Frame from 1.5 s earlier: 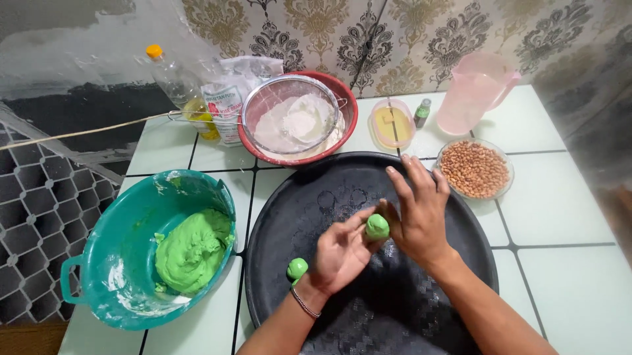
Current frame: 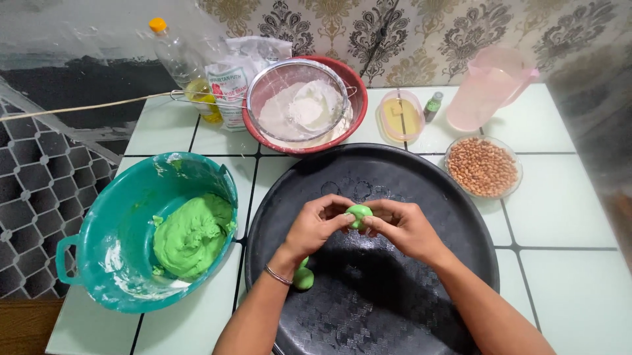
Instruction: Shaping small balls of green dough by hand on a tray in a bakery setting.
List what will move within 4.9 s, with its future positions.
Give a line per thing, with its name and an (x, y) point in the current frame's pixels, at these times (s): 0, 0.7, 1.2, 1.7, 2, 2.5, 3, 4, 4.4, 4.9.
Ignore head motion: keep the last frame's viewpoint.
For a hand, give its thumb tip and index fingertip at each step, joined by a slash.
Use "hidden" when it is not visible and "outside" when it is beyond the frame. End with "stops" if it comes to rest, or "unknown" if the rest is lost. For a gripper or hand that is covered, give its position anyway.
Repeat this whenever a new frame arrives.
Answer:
piece of green dough: (358, 215) (367, 207) (362, 201) (364, 203) (363, 208) (361, 205) (367, 210) (362, 212) (365, 216) (365, 218)
left hand: (356, 216)/(356, 201) (360, 217)/(361, 198) (352, 199)/(360, 195) (356, 203)/(356, 194) (343, 190)/(355, 195) (357, 210)/(352, 202) (367, 214)/(367, 210) (359, 204)/(362, 196) (362, 207)/(366, 204) (363, 210)/(361, 203)
right hand: (365, 221)/(357, 204) (374, 208)/(364, 208) (370, 208)/(367, 194) (370, 205)/(364, 194) (370, 206)/(362, 199) (370, 208)/(359, 201) (374, 208)/(366, 198) (373, 213)/(365, 209) (374, 211)/(367, 205) (378, 207)/(365, 206)

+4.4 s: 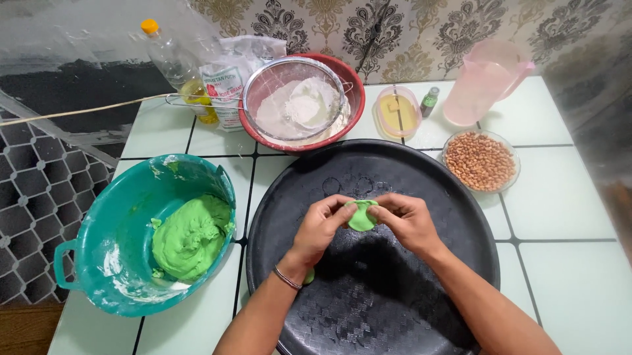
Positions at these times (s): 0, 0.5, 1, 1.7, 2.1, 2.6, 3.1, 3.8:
left hand: (360, 206)/(363, 203) (360, 209)/(359, 202) (365, 216)/(360, 211) (364, 217)/(360, 210) (359, 212)/(357, 203) (367, 219)/(362, 209) (355, 206)/(358, 201) (362, 211)/(363, 209)
right hand: (372, 210)/(364, 204) (375, 206)/(363, 205) (359, 219)/(359, 214) (365, 212)/(362, 219) (371, 204)/(360, 207) (365, 210)/(363, 217) (368, 206)/(356, 209) (372, 207)/(363, 205)

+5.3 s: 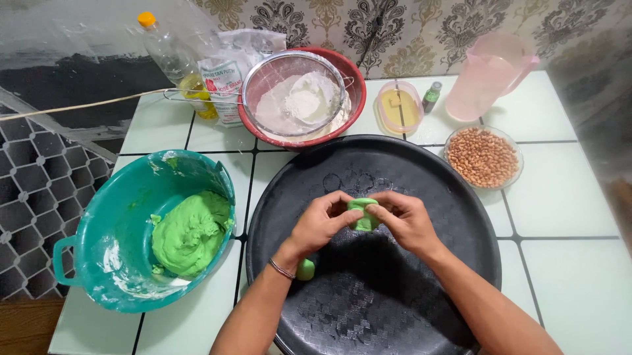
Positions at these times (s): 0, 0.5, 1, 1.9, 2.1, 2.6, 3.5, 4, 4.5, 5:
left hand: (360, 214)/(358, 207) (357, 212)/(352, 200) (352, 201)/(353, 196) (356, 204)/(358, 204) (356, 205)/(359, 205) (358, 203)/(360, 206) (348, 197)/(350, 194) (357, 210)/(357, 210) (356, 207)/(355, 208) (359, 209)/(359, 204)

